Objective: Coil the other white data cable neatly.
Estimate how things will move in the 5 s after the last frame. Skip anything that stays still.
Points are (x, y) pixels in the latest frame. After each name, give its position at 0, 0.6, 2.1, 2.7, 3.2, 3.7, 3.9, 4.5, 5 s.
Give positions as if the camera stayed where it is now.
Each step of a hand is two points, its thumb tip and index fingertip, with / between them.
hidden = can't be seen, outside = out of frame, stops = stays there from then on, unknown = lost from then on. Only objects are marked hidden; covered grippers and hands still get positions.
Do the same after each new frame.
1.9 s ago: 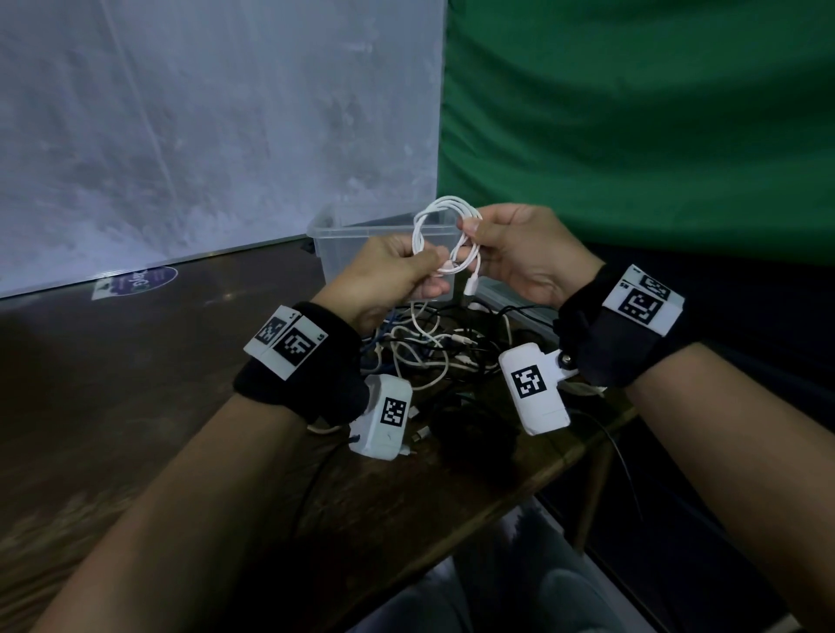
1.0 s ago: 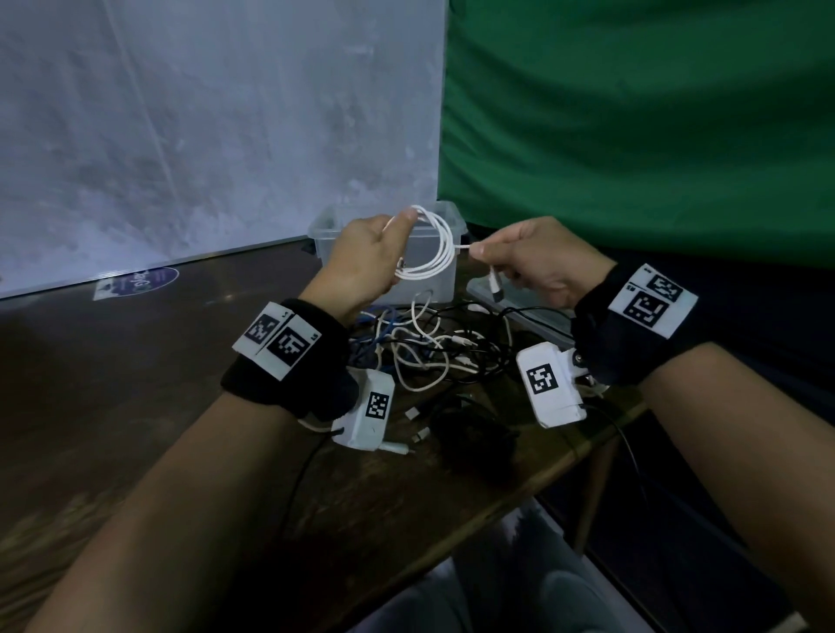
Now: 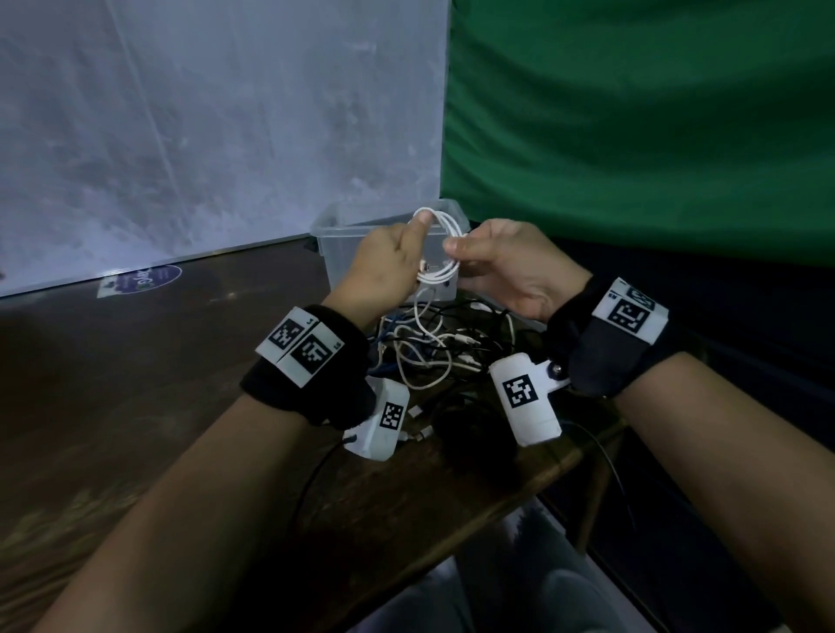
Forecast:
white data cable: (438, 245) (437, 238) (455, 234) (460, 228) (454, 226) (450, 224) (448, 227) (441, 226) (442, 223)
left hand: (429, 206)/(423, 258) (412, 184)/(415, 242) (399, 195)/(411, 224) (419, 262)/(419, 268) (423, 237)/(434, 239) (440, 236)/(444, 237) (437, 240)/(441, 240) (431, 244)/(431, 243) (435, 243)/(434, 237)
right hand: (440, 248)/(462, 242) (437, 237)/(432, 245) (468, 256)/(469, 244) (478, 224)/(475, 226) (469, 232)/(463, 232) (460, 243)/(466, 235) (461, 244)/(483, 226) (448, 238)/(456, 249) (445, 237)/(451, 245)

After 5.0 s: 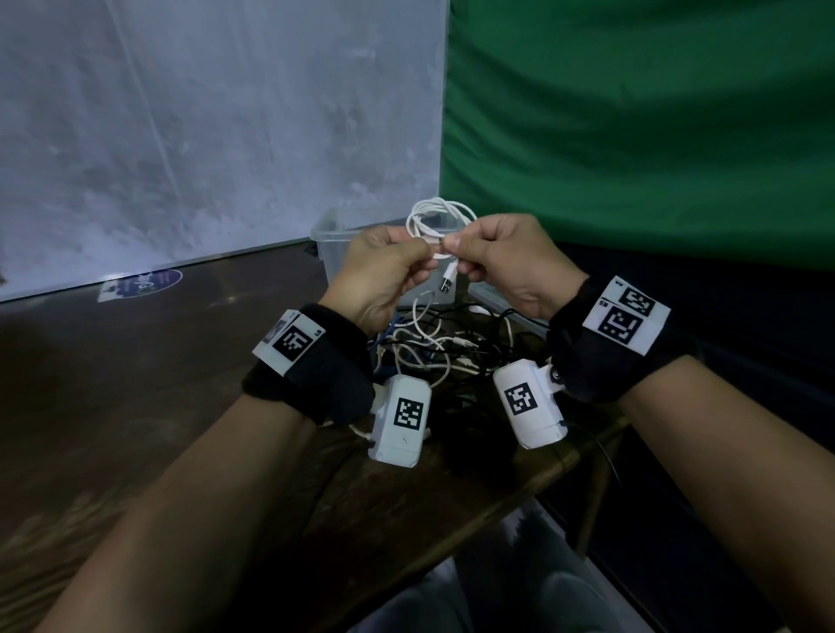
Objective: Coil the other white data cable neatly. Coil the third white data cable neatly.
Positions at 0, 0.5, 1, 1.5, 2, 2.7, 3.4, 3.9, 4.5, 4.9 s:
white data cable: (440, 227) (440, 230) (452, 233) (449, 236) (447, 226) (452, 241) (464, 301) (426, 383) (406, 421) (406, 421)
off-white data cable: (414, 342) (414, 342) (414, 342) (414, 342) (414, 342) (414, 342) (414, 342) (396, 344) (363, 344) (380, 292)
left hand: (434, 247)/(433, 241) (431, 241)/(445, 243) (440, 238)/(437, 251) (434, 231)/(438, 246) (428, 220)/(431, 233) (428, 233)/(439, 251) (437, 364)/(422, 378) (370, 428)/(360, 422) (376, 296)/(377, 306) (387, 198)/(392, 211)
right hand: (443, 242)/(449, 249) (452, 237)/(452, 242) (457, 263)/(458, 252) (456, 254)/(465, 222) (457, 240)/(469, 214) (459, 254)/(460, 245) (488, 296)/(479, 292) (451, 377)/(437, 381) (428, 378)/(420, 370) (382, 358)/(369, 312)

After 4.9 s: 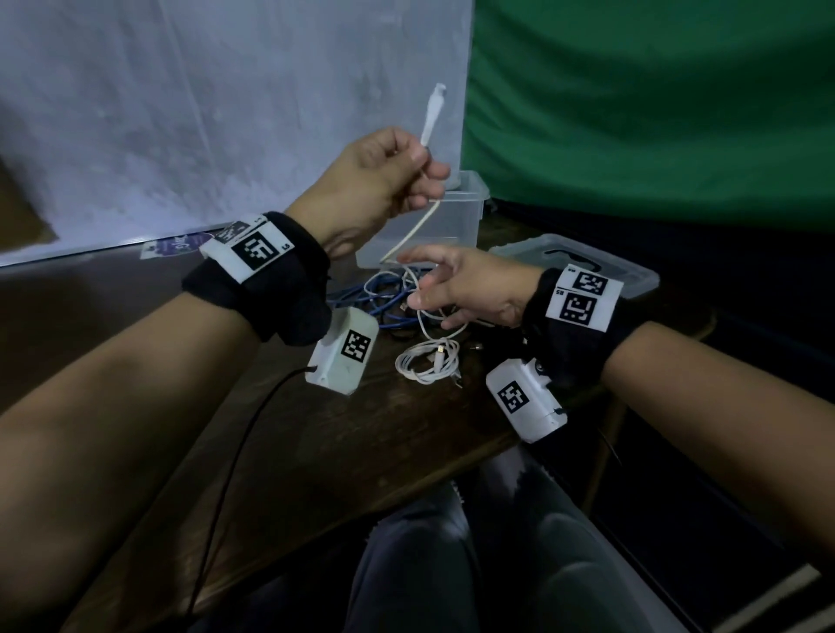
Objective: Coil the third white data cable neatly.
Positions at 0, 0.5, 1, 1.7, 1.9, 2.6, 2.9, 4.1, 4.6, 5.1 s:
off-white data cable: (411, 232) (423, 220) (443, 142) (394, 138) (406, 152) (462, 156) (457, 193) (429, 122) (441, 211) (429, 160)
left hand: (419, 148)/(423, 159) (392, 158)/(394, 152) (436, 228)/(431, 228) (405, 140)/(407, 148) (390, 123)/(393, 131) (419, 173)/(407, 184) (427, 160)/(433, 151) (376, 181)/(372, 178) (440, 205)/(450, 196) (349, 153)/(368, 162)
right hand: (408, 302)/(396, 262) (441, 223)/(445, 246) (468, 147)/(456, 161) (430, 244)/(431, 222) (427, 240)/(438, 232) (462, 178)/(464, 193) (444, 182)/(446, 197) (487, 168)/(476, 184) (445, 200)/(441, 228) (473, 230)/(468, 245)

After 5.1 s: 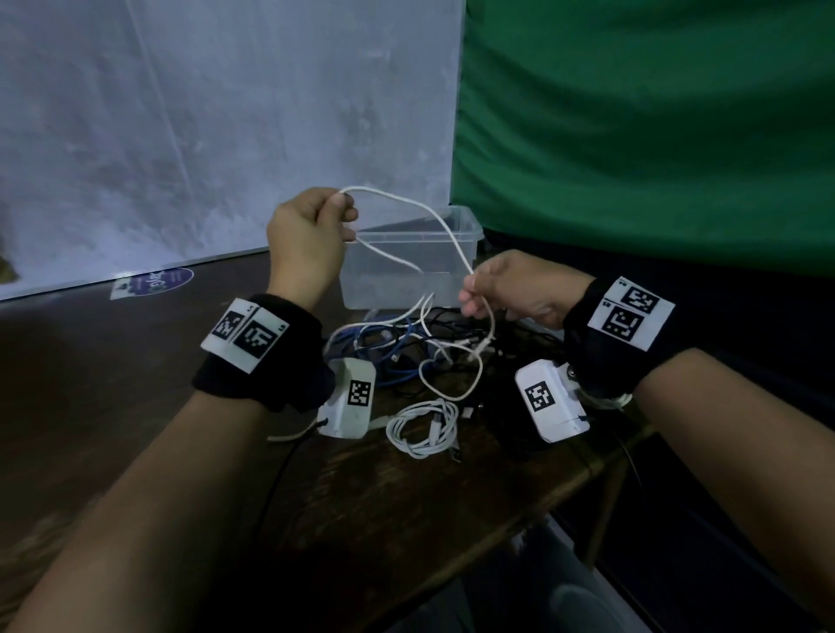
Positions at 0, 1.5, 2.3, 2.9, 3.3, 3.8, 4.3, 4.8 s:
off-white data cable: (420, 206) (429, 227) (458, 263) (432, 253) (480, 220) (450, 272) (443, 264) (490, 211)
left hand: (334, 199)/(354, 208) (412, 212)/(418, 215) (430, 320)/(429, 328) (394, 224)/(400, 240) (415, 303)/(422, 314) (430, 274)/(430, 283) (405, 256)/(396, 270) (392, 293)/(414, 306)
right hand: (468, 278)/(463, 295) (453, 257)/(438, 273) (519, 173)/(502, 191) (437, 224)/(460, 263) (503, 165)/(496, 191) (456, 229)/(454, 252) (444, 218)/(470, 247) (520, 153)/(510, 182)

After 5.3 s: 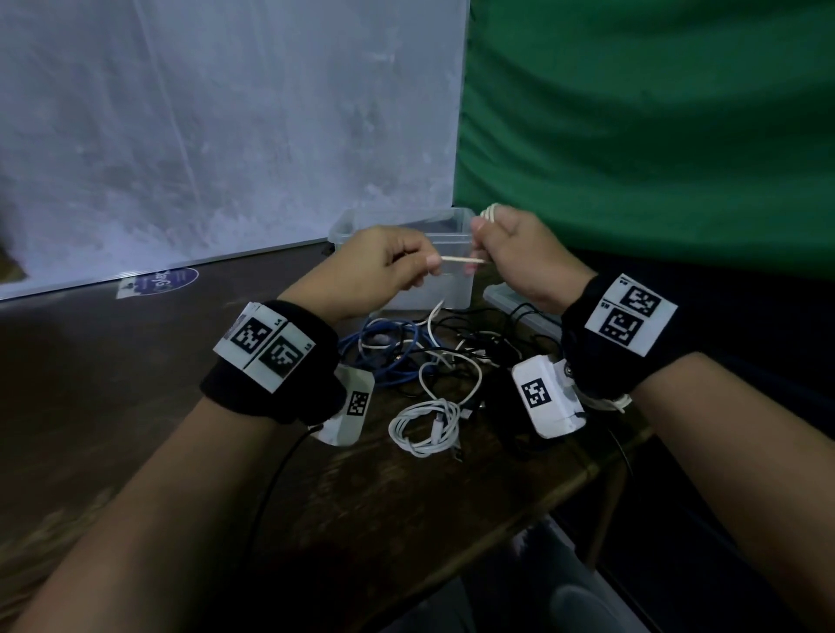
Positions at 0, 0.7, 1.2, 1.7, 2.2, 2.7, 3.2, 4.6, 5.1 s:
off-white data cable: (465, 258) (448, 259) (452, 254) (443, 264) (440, 260) (458, 236) (448, 263) (447, 261) (459, 268)
left hand: (434, 253)/(437, 272) (437, 236)/(435, 263) (419, 247)/(429, 258) (403, 239)/(394, 241) (423, 238)/(438, 242) (422, 235)/(438, 237) (425, 240)/(400, 242) (450, 268)/(463, 270) (454, 290)/(440, 292)
right hand: (472, 219)/(475, 244) (453, 213)/(449, 230) (464, 216)/(463, 240) (452, 228)/(447, 251) (445, 230)/(438, 247) (475, 204)/(467, 223) (453, 225)/(451, 249) (462, 223)/(458, 240) (447, 220)/(463, 246)

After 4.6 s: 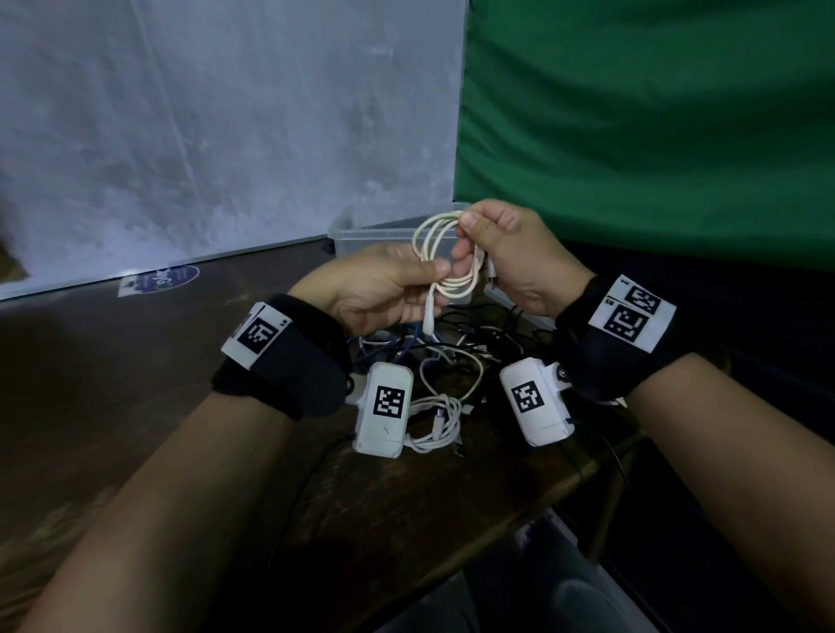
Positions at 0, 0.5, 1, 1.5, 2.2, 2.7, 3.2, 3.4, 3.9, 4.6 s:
off-white data cable: (447, 256) (459, 262) (460, 255) (466, 239) (462, 261) (457, 255) (459, 242) (458, 242) (455, 240) (453, 235)
left hand: (450, 263)/(463, 265) (455, 285)/(441, 287) (443, 261)/(449, 267) (411, 238)/(412, 244) (413, 274)/(402, 278) (415, 267)/(412, 279) (413, 226)/(411, 229) (418, 228)/(414, 229) (424, 230)/(418, 230) (456, 251)/(448, 236)
right hand: (462, 217)/(458, 234) (447, 214)/(463, 240) (464, 208)/(464, 233) (476, 203)/(472, 218) (467, 202)/(475, 228) (464, 200)/(473, 223) (478, 197)/(482, 219) (478, 196)/(479, 221) (474, 200)/(456, 221) (475, 196)/(473, 224)

